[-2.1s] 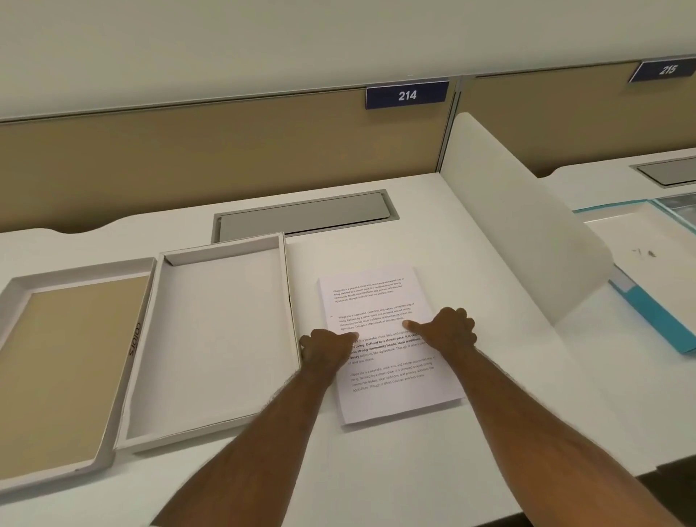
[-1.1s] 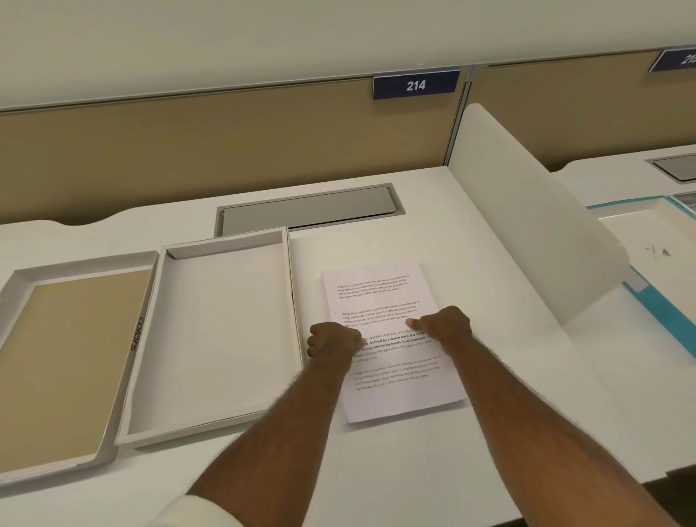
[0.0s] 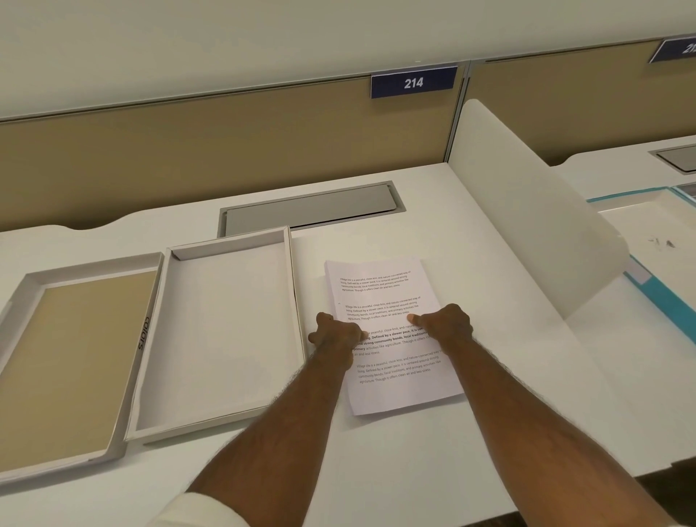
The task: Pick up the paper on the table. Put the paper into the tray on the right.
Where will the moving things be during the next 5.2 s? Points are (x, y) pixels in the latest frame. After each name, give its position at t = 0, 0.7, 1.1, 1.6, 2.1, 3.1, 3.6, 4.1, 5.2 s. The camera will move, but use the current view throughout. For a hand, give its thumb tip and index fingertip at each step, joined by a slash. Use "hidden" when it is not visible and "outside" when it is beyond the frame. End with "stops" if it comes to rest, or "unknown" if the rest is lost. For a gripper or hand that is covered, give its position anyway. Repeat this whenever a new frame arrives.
stack of printed paper: (389, 329) (393, 329) (393, 320) (372, 275) (385, 280) (296, 233) (179, 291) (191, 303) (221, 318)
left hand: (366, 335)/(335, 322) (359, 325)/(349, 315) (356, 323)/(346, 312) (332, 278)/(318, 265) (341, 291)/(334, 267) (240, 254)/(230, 233) (140, 307)/(131, 286) (141, 321)/(139, 304) (185, 327)/(172, 333)
right hand: (404, 317)/(434, 322) (405, 314)/(437, 321) (417, 307)/(436, 299) (408, 261)/(415, 245) (418, 279)/(428, 264) (347, 242)/(353, 226) (236, 292)/(245, 278) (246, 302)/(251, 288) (261, 304)/(276, 303)

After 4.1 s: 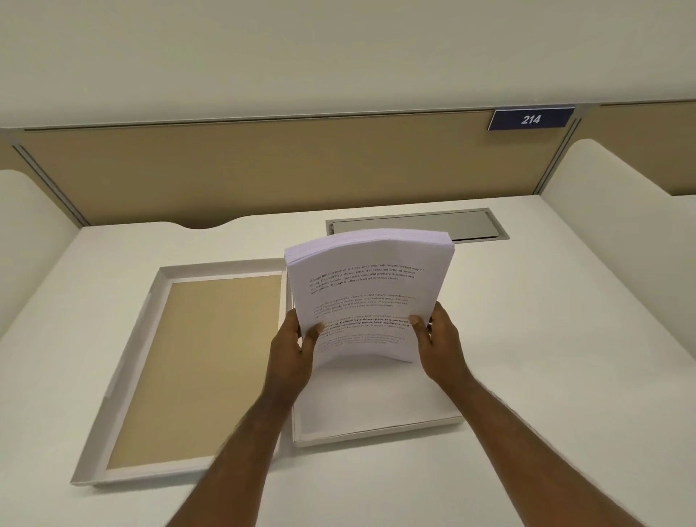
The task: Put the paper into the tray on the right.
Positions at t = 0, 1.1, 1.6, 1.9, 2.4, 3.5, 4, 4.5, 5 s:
stack of printed paper: (368, 312) (363, 328) stops
left hand: (318, 325)/(315, 309) (330, 334)/(315, 338) (326, 345)/(308, 309) (356, 356)/(324, 317) (351, 418)/(331, 344) (347, 306)/(326, 268) (342, 312)/(321, 277) (344, 306)/(317, 266) (342, 316)/(308, 301)
right hand: (414, 316)/(414, 302) (400, 318)/(409, 318) (389, 324)/(410, 315) (371, 356)/(393, 314) (391, 407)/(390, 333) (372, 299)/(375, 262) (369, 298)/(375, 270) (363, 294)/(380, 256) (381, 287)/(404, 285)

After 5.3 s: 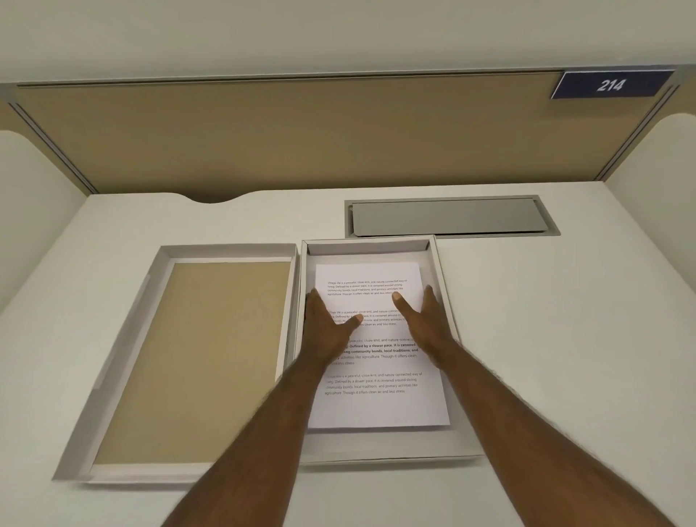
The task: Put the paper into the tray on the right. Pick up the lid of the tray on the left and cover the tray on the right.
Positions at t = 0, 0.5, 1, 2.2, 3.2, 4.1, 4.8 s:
green and white cardboard tray lid: (198, 352) (198, 352) (209, 356) (140, 216) (157, 192) (362, 282) (375, 310)
left hand: (363, 315)/(319, 292) (250, 330)/(221, 297) (119, 394)/(93, 372) outside/(1, 291) (116, 304)/(110, 294) (277, 332)/(296, 344) (292, 348)/(296, 332)
right hand: (394, 293)/(424, 284) (294, 342)/(310, 304) (266, 369)/(276, 348) (270, 264)/(273, 233) (237, 249)/(232, 204) (453, 285)/(443, 282) (454, 297)/(456, 287)

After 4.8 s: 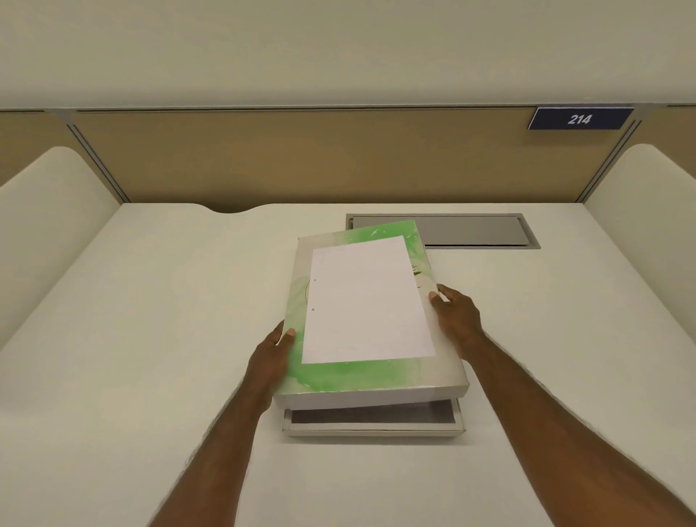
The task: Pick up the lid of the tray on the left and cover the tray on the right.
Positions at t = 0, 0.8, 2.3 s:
green and white cardboard tray lid: (367, 305) (371, 319) (368, 336)
left hand: (291, 331)/(296, 320) (296, 340)/(290, 327) (319, 341)/(301, 309)
right hand: (434, 293)/(438, 286) (442, 314)/(444, 310) (419, 354)/(436, 318)

